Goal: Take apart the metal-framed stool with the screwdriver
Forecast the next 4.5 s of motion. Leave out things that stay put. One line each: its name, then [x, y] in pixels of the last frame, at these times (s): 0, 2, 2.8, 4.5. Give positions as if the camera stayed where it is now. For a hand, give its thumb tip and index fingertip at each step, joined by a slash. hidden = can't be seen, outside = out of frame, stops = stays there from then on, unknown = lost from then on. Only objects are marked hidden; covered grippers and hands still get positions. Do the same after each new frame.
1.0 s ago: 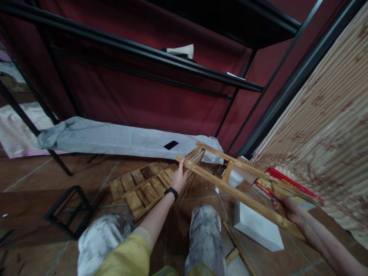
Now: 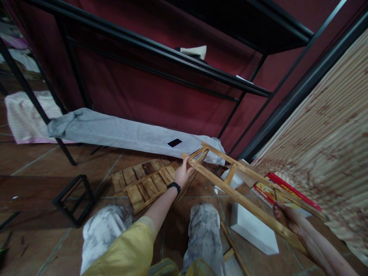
right hand: [273, 201]/[278, 206] [273, 203]/[275, 204] [271, 199]/[273, 202] [267, 203]/[270, 205]

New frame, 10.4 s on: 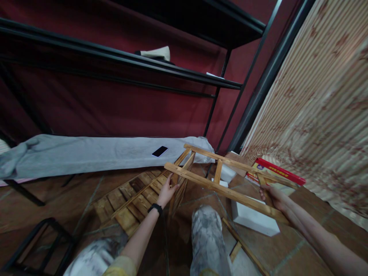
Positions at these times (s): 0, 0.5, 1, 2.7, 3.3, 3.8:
left hand: [178, 185]/[172, 174] [175, 192]/[168, 180] [174, 189]/[168, 178] [177, 177]/[175, 171] stops

